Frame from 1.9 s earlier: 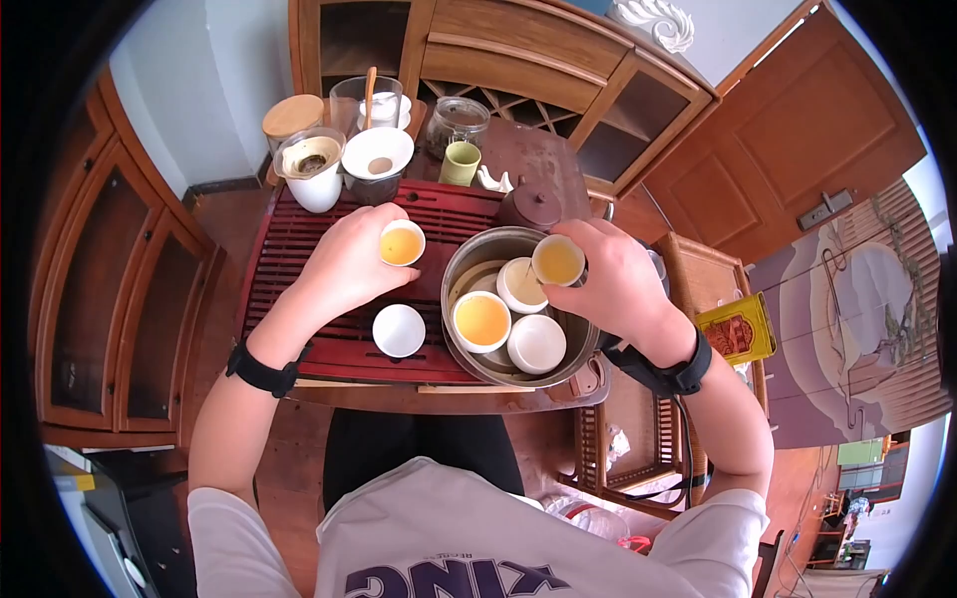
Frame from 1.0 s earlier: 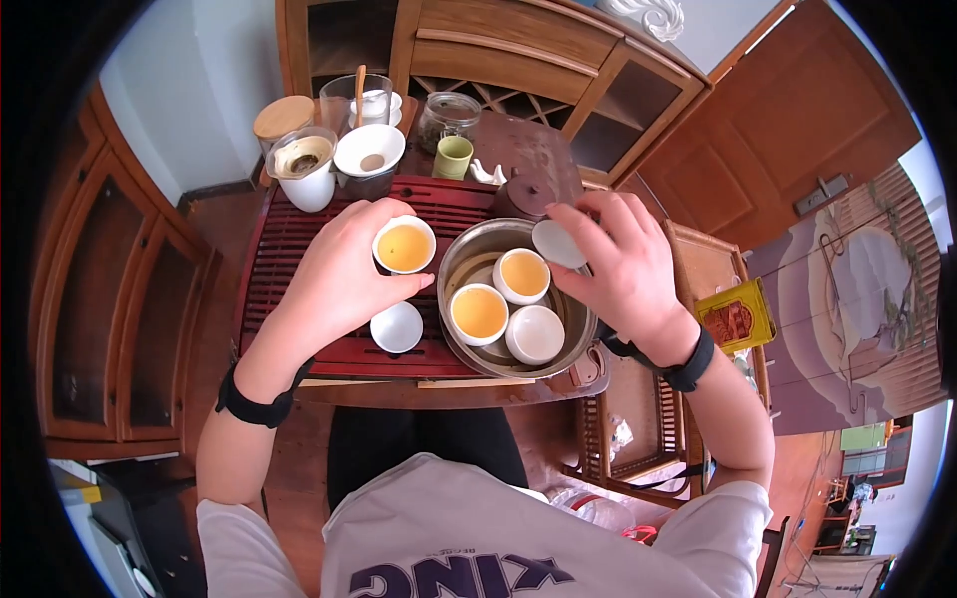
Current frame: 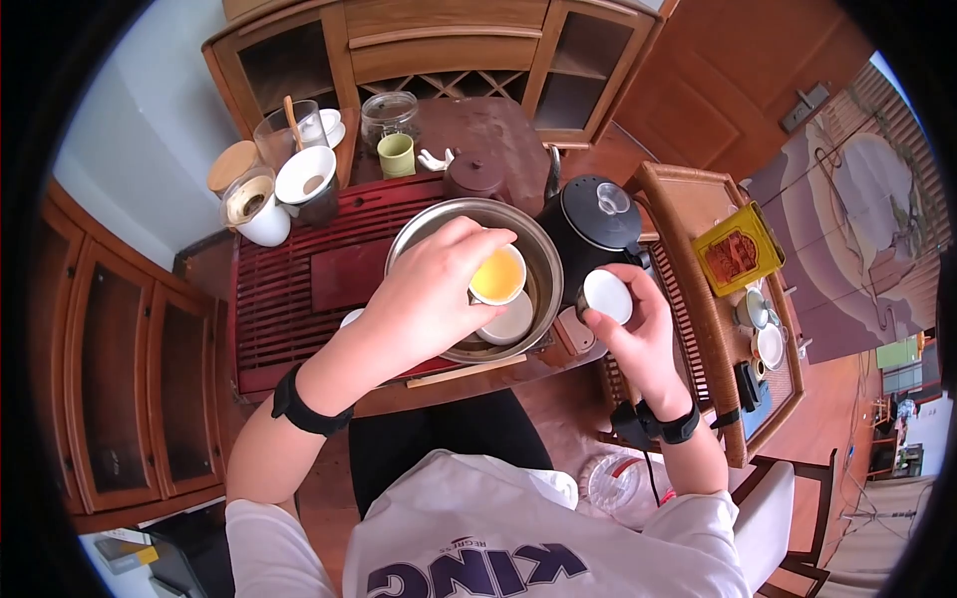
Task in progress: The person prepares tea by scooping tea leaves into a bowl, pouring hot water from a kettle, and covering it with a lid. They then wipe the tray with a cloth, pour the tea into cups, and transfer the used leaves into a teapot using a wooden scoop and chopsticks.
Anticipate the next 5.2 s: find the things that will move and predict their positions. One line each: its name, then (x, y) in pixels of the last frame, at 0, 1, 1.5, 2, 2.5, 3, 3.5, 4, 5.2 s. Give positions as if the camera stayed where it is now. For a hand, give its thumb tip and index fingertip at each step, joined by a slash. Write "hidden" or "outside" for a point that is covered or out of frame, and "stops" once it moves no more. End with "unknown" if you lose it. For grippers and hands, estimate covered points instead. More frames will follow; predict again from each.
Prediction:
small patterned teacup: (604, 298) (590, 310) (583, 300) (569, 275) (566, 243) (414, 266) (333, 304) (362, 322) (293, 294)
small patterned teacup: (496, 275) (511, 276) (508, 263) (500, 258) (477, 255) (390, 278) (337, 332) (360, 344) (298, 313)
small patterned teacup: (353, 318) (353, 318) (353, 318) (353, 318) (353, 318) (353, 318) (353, 318) (360, 353) (302, 324)
left hand: (495, 306)/(510, 240) (474, 293)/(517, 243) (497, 280)/(526, 258) (493, 278)/(521, 257) (475, 294)/(478, 222) (424, 316)/(394, 207) (368, 341)/(326, 267) (384, 348)/(341, 298) (318, 312)/(272, 281)
right hand: (584, 316)/(597, 275) (567, 333)/(585, 287) (560, 326)/(580, 272) (546, 301)/(566, 248) (536, 276)/(557, 219) (403, 313)/(411, 229) (393, 314)/(400, 227) (520, 292)/(523, 259) (531, 307)/(554, 253)

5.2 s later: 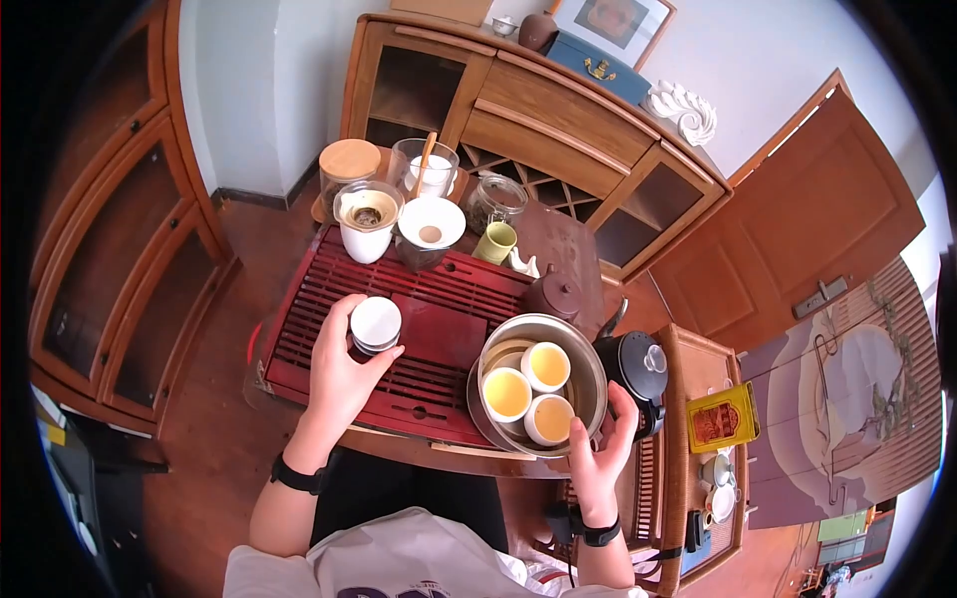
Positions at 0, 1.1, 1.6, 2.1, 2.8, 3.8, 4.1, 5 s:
small patterned teacup: (375, 321) (375, 320) (375, 323) (374, 332) (378, 350) (374, 338) (376, 327) (373, 321)
steel basin with white cups: (540, 384) (537, 390) (560, 269) (587, 202) (566, 227) stops
brown clay teapot: (553, 296) (553, 296) (553, 296) (553, 296) (553, 296) (553, 296) (554, 302) (487, 325)
brown clay teapot lid: (561, 290) (561, 290) (561, 290) (561, 290) (561, 290) (561, 290) (563, 292) (495, 312)
left hand: (389, 349)/(364, 299) (393, 354)/(360, 292) (396, 362)/(360, 295) (390, 371)/(360, 298) (384, 381)/(360, 305) (388, 366)/(362, 305) (387, 357)/(365, 298) (388, 355)/(368, 297)
right hand: (576, 422)/(610, 388) (583, 424)/(573, 411) (621, 315)/(605, 314) (611, 227)/(599, 226) (586, 244)/(575, 245) (602, 249)/(597, 248) (573, 328)/(569, 332) (521, 326)/(533, 362)

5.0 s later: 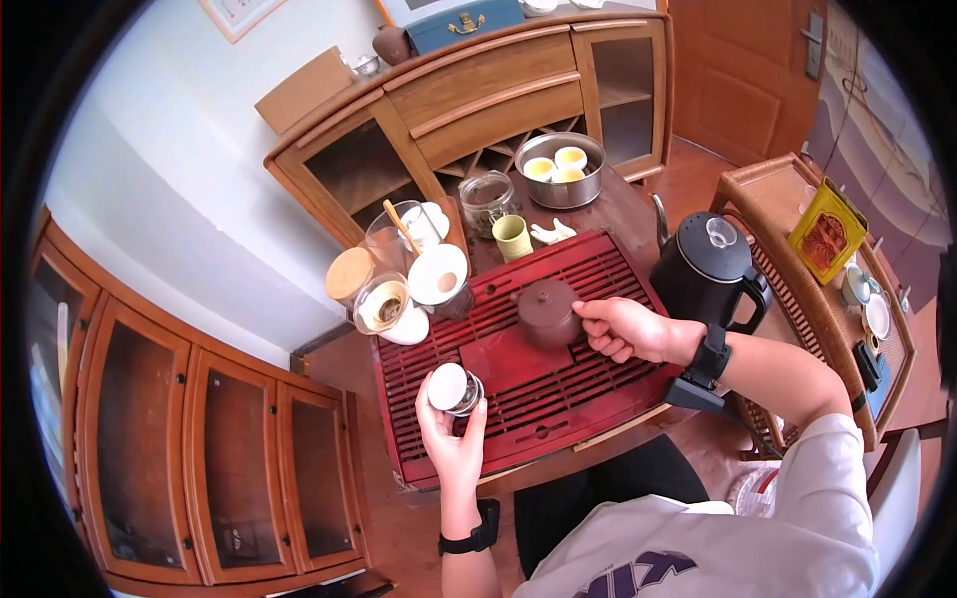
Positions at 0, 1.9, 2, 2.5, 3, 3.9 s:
brown clay teapot: (549, 317) (539, 334) stops
brown clay teapot lid: (546, 302) (532, 316) (536, 303) (596, 273) (606, 279) (591, 295)
right hand: (575, 299)/(607, 323) (526, 327)/(533, 308) (535, 305)/(539, 294) (610, 253)/(582, 257) (611, 247)/(589, 263) (585, 291)/(583, 264)

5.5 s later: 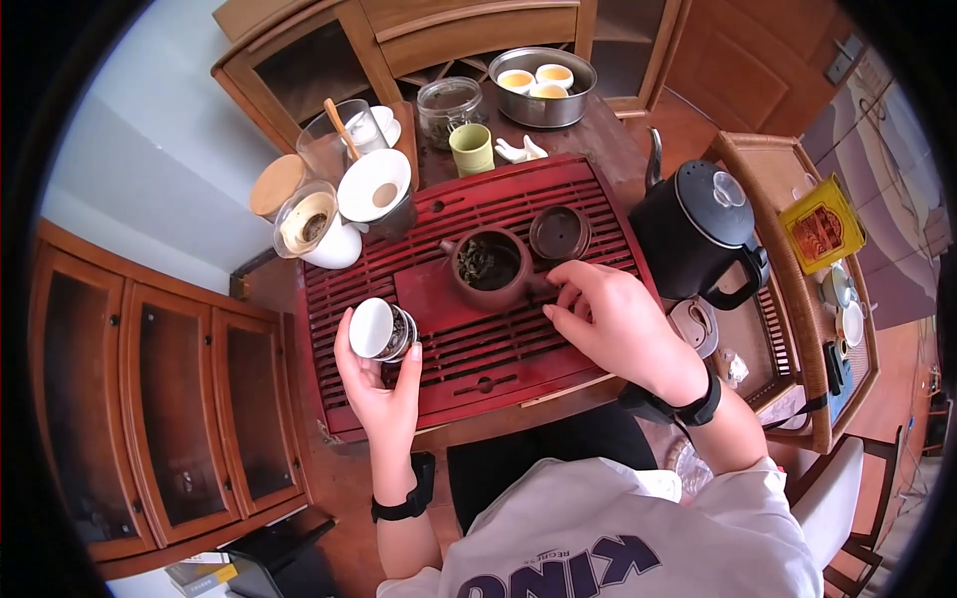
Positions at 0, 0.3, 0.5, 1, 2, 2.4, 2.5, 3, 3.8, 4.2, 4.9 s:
brown clay teapot: (490, 268) (490, 270) (489, 277) (488, 260) (485, 279) (478, 288) (477, 290) (479, 300) (484, 322) stops
bamboo tea tongs: (568, 390) (568, 390) (568, 390) (568, 390) (568, 390) (568, 390) (568, 390) (568, 390) (568, 390) (572, 409) (512, 440)
left hand: (414, 348)/(348, 308) (412, 349)/(346, 308) (415, 348)/(346, 309) (413, 353)/(330, 313) (502, 354)/(444, 286) (493, 347)/(457, 286) (483, 348)/(457, 294) (472, 357)/(435, 298) (464, 379)/(426, 321) (449, 377)/(422, 315) (450, 373)/(428, 316)
right hand: (552, 315)/(556, 282) (517, 304)/(529, 326) (521, 298)/(526, 320) (531, 311)/(527, 310) (510, 357)/(505, 352) (505, 390)/(496, 360) (506, 393)/(494, 364) (508, 406)/(493, 368) (585, 430)/(579, 419) (583, 418)/(577, 410) (495, 459)/(489, 447)

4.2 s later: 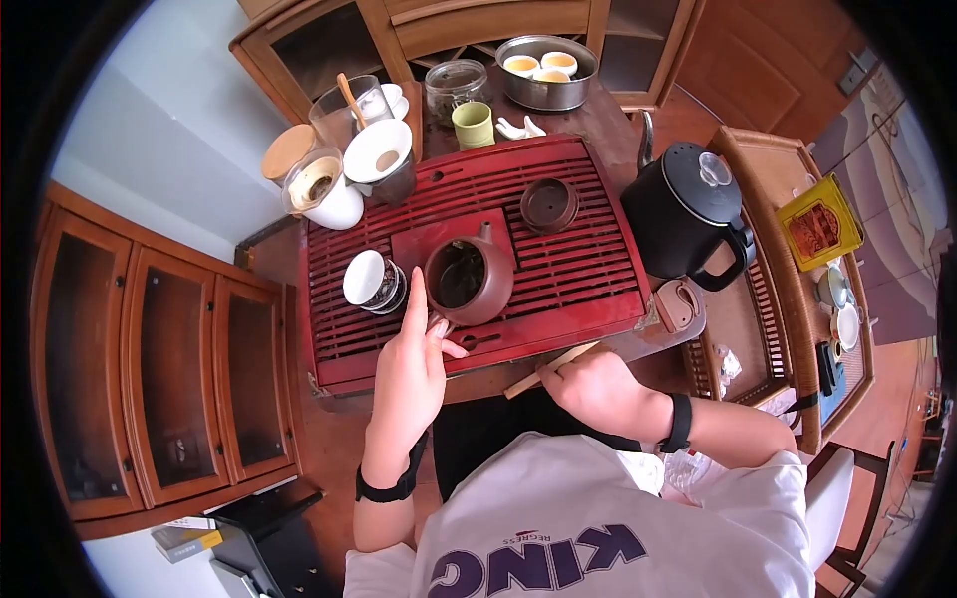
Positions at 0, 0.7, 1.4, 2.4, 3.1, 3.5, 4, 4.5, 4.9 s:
brown clay teapot: (468, 280) (471, 282) (483, 283) stops
bamboo tea tongs: (550, 368) (491, 396) (513, 382) (573, 251) (588, 252) (594, 242) (590, 240) (571, 246) (531, 239)
left hand: (434, 331)/(413, 270) (436, 327)/(419, 271) (443, 331)/(432, 264) (450, 330)/(445, 265) (447, 328)/(444, 267) (448, 327)/(443, 268) (452, 325)/(444, 271) (454, 324)/(441, 286) (454, 325)/(443, 300)
right hand: (565, 386)/(559, 377) (476, 421)/(471, 408) (480, 417)/(477, 407) (565, 273)/(569, 257) (572, 276)/(575, 262) (578, 273)/(574, 273) (594, 269)/(590, 255) (597, 268)/(584, 248) (574, 272)/(548, 230)

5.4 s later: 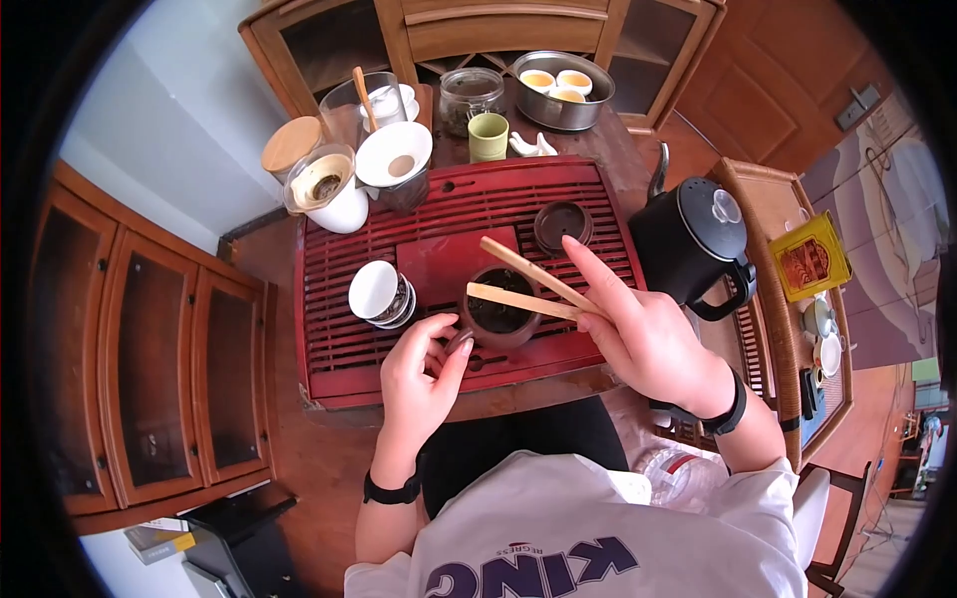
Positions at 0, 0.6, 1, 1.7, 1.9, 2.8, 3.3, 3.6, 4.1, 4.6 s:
bamboo tea tongs: (541, 292) (548, 308) (533, 301) (545, 315) (539, 321) (542, 319) (540, 328) (543, 328) (556, 311) (552, 313)
left hand: (465, 343)/(453, 319) (464, 344)/(454, 318) (465, 344)/(454, 318) (466, 343)/(454, 319) (467, 345)/(456, 331) (473, 343)/(460, 344) stops
right hand: (589, 320)/(562, 271) (574, 320)/(563, 305) (522, 312)/(520, 291) (537, 330)/(547, 318) (535, 330)/(547, 323) (525, 336)/(555, 326) (530, 339)/(548, 329) (532, 330)/(544, 325) (535, 304)/(567, 311) (536, 307)/(550, 303)

